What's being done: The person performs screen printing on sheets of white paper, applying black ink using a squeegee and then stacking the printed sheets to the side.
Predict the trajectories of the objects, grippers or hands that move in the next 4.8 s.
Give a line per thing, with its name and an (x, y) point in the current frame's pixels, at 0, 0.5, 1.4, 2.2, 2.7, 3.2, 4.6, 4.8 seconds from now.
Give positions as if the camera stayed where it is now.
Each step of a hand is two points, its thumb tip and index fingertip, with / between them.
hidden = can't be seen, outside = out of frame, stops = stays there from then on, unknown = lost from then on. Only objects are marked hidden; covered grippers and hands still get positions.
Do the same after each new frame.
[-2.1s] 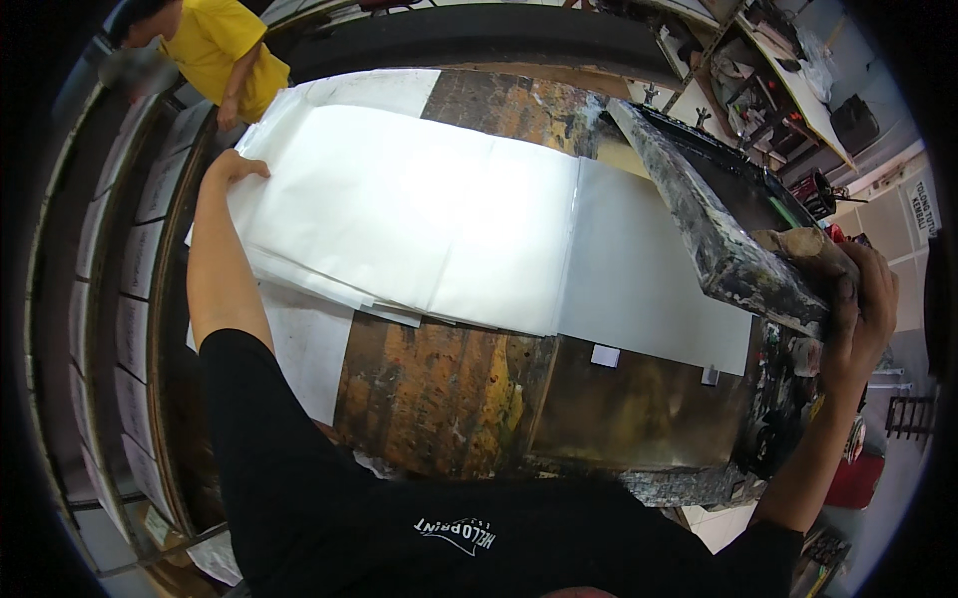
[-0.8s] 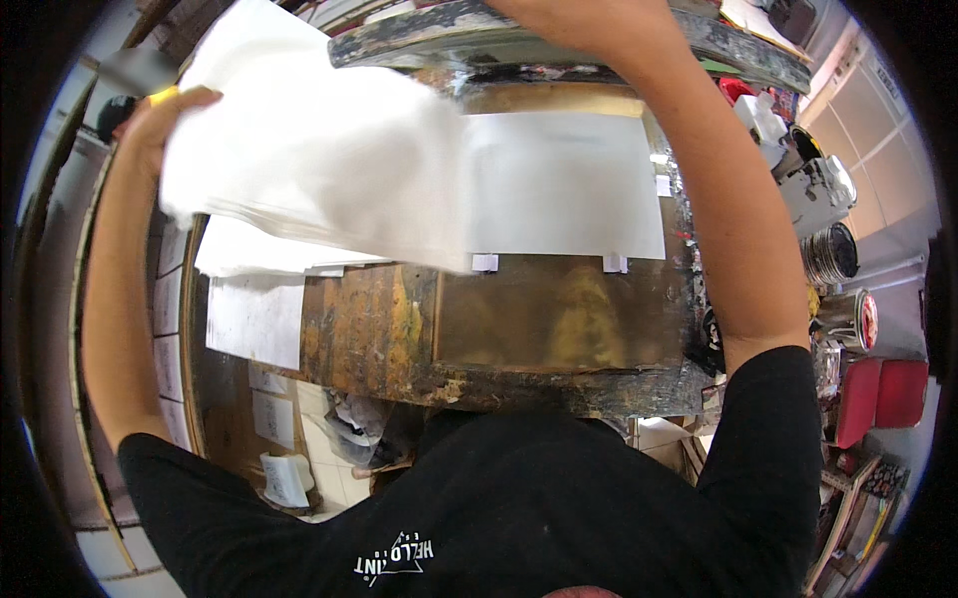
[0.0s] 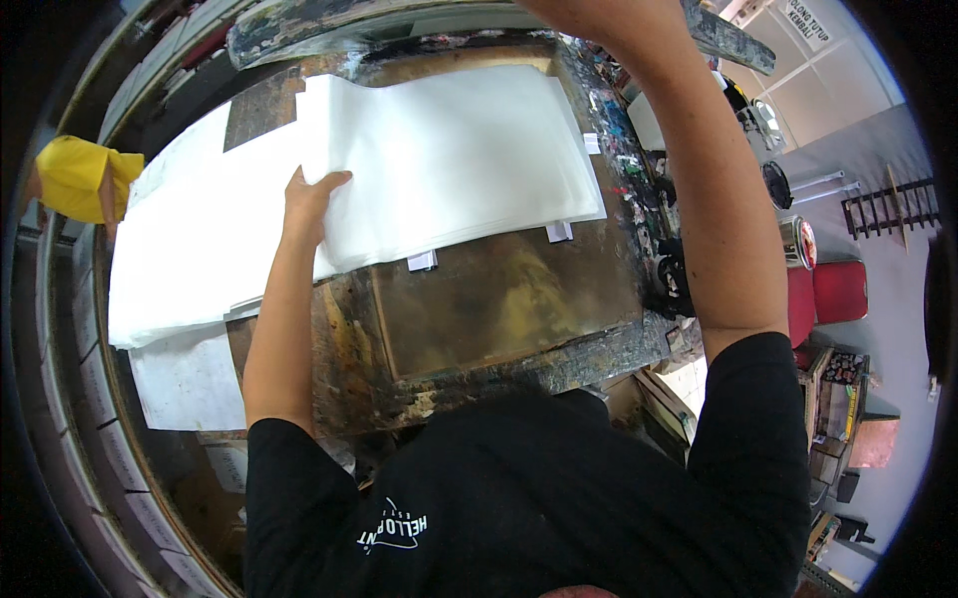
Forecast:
ink-stained screen printing frame: (464, 21) (431, 39) outside outside outside outside (363, 54) (371, 52)
bunch of blank white sheets: (449, 161) (453, 162) (479, 159) (475, 159) (467, 160) (468, 166) (469, 159) (470, 159)
left hand: (352, 172)/(333, 160) (362, 167)/(332, 152) (459, 117)/(428, 72) (526, 118)/(504, 79) (569, 179)/(570, 123) (581, 162)/(577, 106) (395, 260)/(395, 237) (402, 254)/(399, 223)

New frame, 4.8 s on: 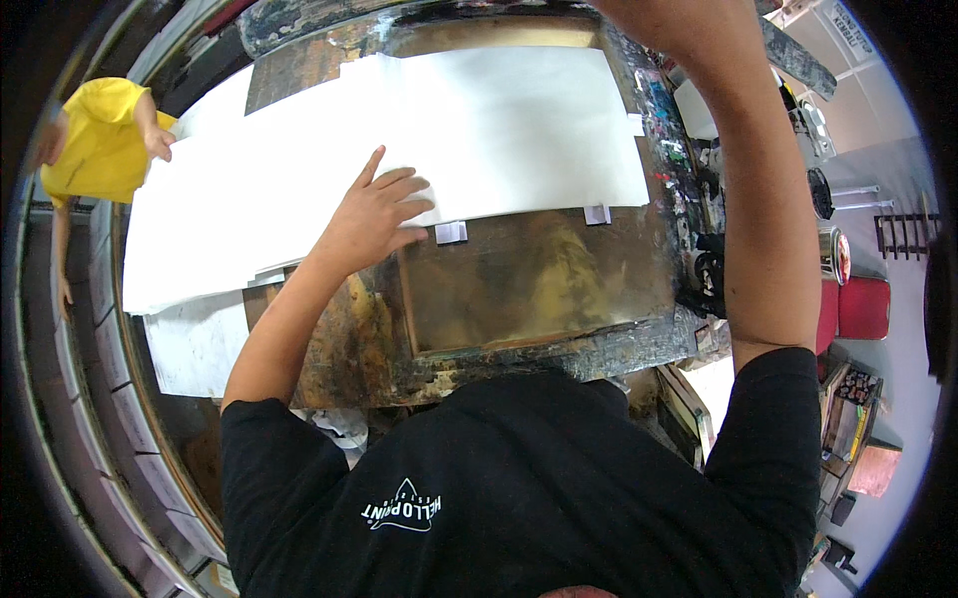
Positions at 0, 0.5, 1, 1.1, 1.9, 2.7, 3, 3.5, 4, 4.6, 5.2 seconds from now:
ink-stained screen printing frame: (404, 9) outside outside (556, 80) (520, 129) (558, 61) outside outside outside (536, 107) (522, 133)
wooden squeegee: hidden hidden outside (579, 86) (528, 134) (597, 91) outside outside outside (565, 152) (515, 90)
white sheet with black print: hidden hidden hidden hidden hidden (493, 189) (498, 126) (444, 117) (63, 274) stops
left hand: (430, 226)/(428, 194) (479, 53)/(467, 42) (403, 103)/(342, 64) (406, 191)/(341, 129) (464, 293)/(400, 233) (421, 205)/(344, 158) (500, 248)/(426, 192) (321, 181)/(291, 165) (560, 199)/(560, 163) (460, 260)/(387, 194) (465, 288)/(400, 224)
right hand: outside outside outside (511, 104)/(538, 27) (510, 155)/(499, 124) (541, 120)/(567, 66) outside outside outside (554, 162)/(529, 127) (483, 104)/(488, 83)

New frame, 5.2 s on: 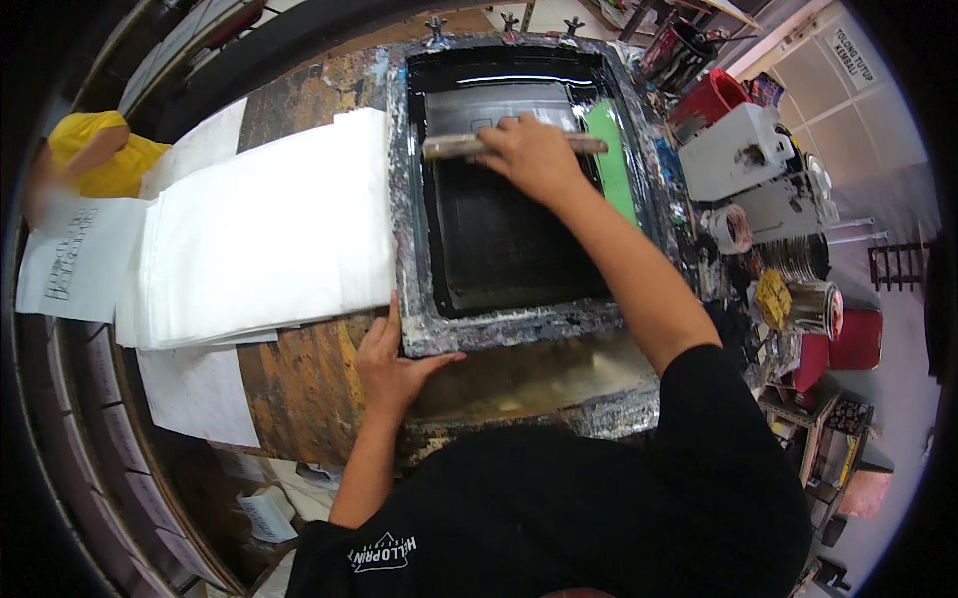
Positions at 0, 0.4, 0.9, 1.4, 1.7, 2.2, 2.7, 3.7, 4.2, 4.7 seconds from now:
ink-stained screen printing frame: (521, 197) (533, 196) (548, 160) (511, 113) (554, 114) (581, 47) (535, 73) (525, 195) (540, 203) (497, 69)
wooden squeegee: (515, 147) (544, 278) (607, 141) (612, 45) (615, 54) outside (579, 6) (512, 123) (572, 290) outside
white sheet with black print: hidden hidden (492, 238) (430, 215) (258, 234) (85, 335) stops
left hand: (458, 355)/(394, 290) (460, 344)/(394, 282) (484, 309)/(405, 251) (317, 273)/(286, 251) (385, 265)/(368, 220) (560, 262)/(554, 223) (582, 266)/(570, 218) (452, 359)/(389, 297) (443, 329)/(369, 271) (501, 300)/(426, 234)
right hand: (482, 162)/(487, 138) (509, 299)/(519, 269) (513, 158)/(569, 113) (497, 27)/outside (490, 8)/(586, 16) outside/(608, 9) outside (476, 142)/(484, 120) (533, 304)/(541, 267) outside/(608, 20)

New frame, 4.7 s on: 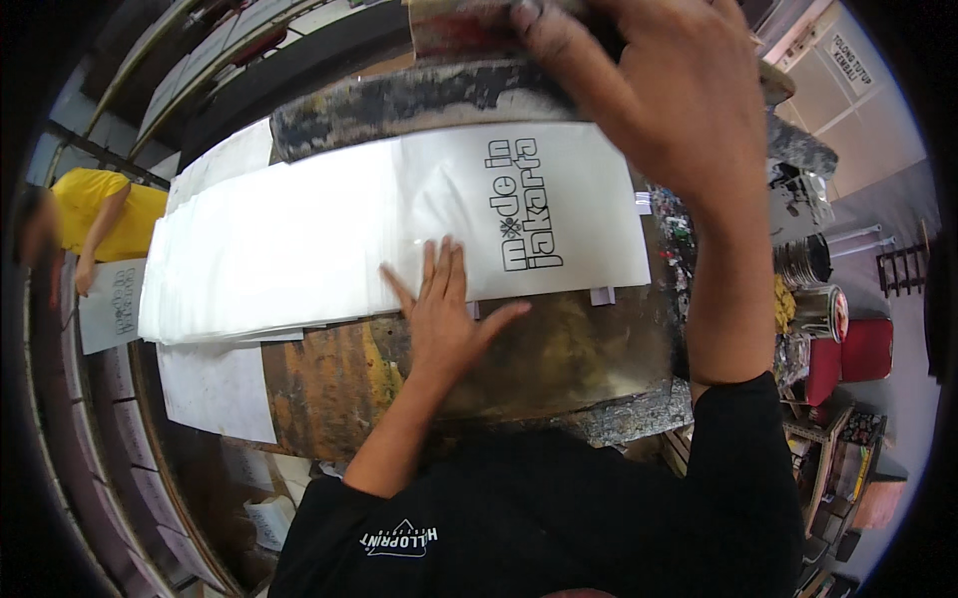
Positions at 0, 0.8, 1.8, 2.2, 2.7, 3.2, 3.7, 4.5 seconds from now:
ink-stained screen printing frame: (509, 93) (556, 117) (537, 205) (533, 210) (548, 213) (539, 171) (528, 124) (528, 66)
wooden squeegee: (584, 33) (610, 66) (538, 164) (523, 144) (554, 283) (585, 118) (589, 68) hidden
white sheet with black print: (509, 209) (127, 364) stops
white sheet with black print: hidden hidden hidden hidden hidden (524, 242) (429, 231) (144, 378)
left hand: (516, 304)/(448, 243) (577, 271)/(573, 232) (478, 355)/(413, 289) (476, 362)/(415, 297) (472, 343)/(411, 284) (503, 318)/(435, 257) (320, 278)/(291, 255) (593, 281)/(592, 244)
right hand: (531, 16)/(594, 50) (527, 32)/(589, 12) (530, 176)/(513, 154) (491, 158)/(499, 139) (520, 307)/(530, 282) (518, 122)/(559, 85) (519, 38)/(580, 52) outside/(573, 14)

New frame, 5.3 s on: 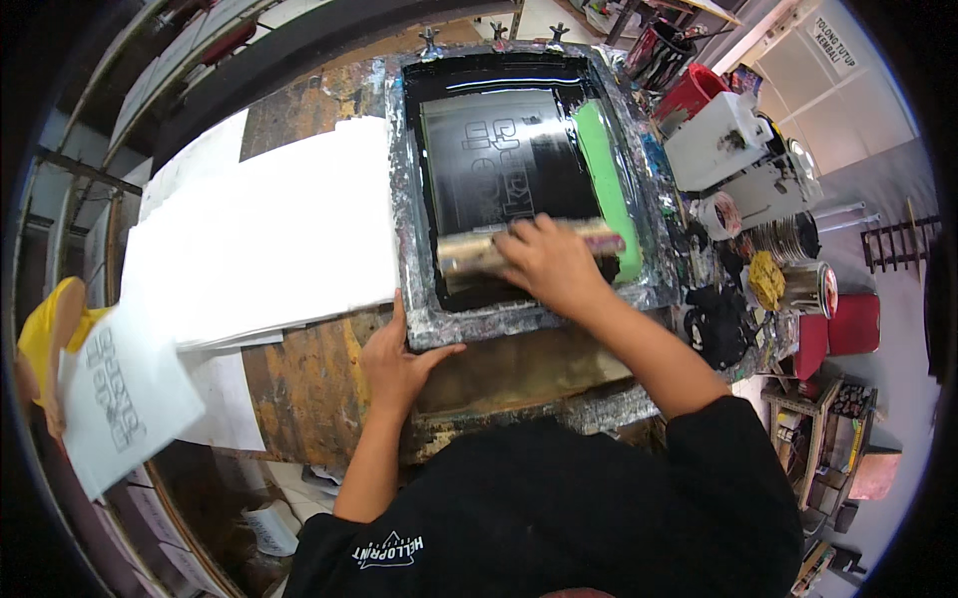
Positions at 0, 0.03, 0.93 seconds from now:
ink-stained screen printing frame: (516, 187) (513, 179) (538, 187)
wooden squeegee: (531, 248) (524, 223) (561, 269)
left hand: (457, 350)/(394, 288) (456, 351)/(393, 288) (436, 314)/(367, 265)
right hand: (504, 266)/(498, 233) (500, 249)/(495, 216) (521, 285)/(542, 245)

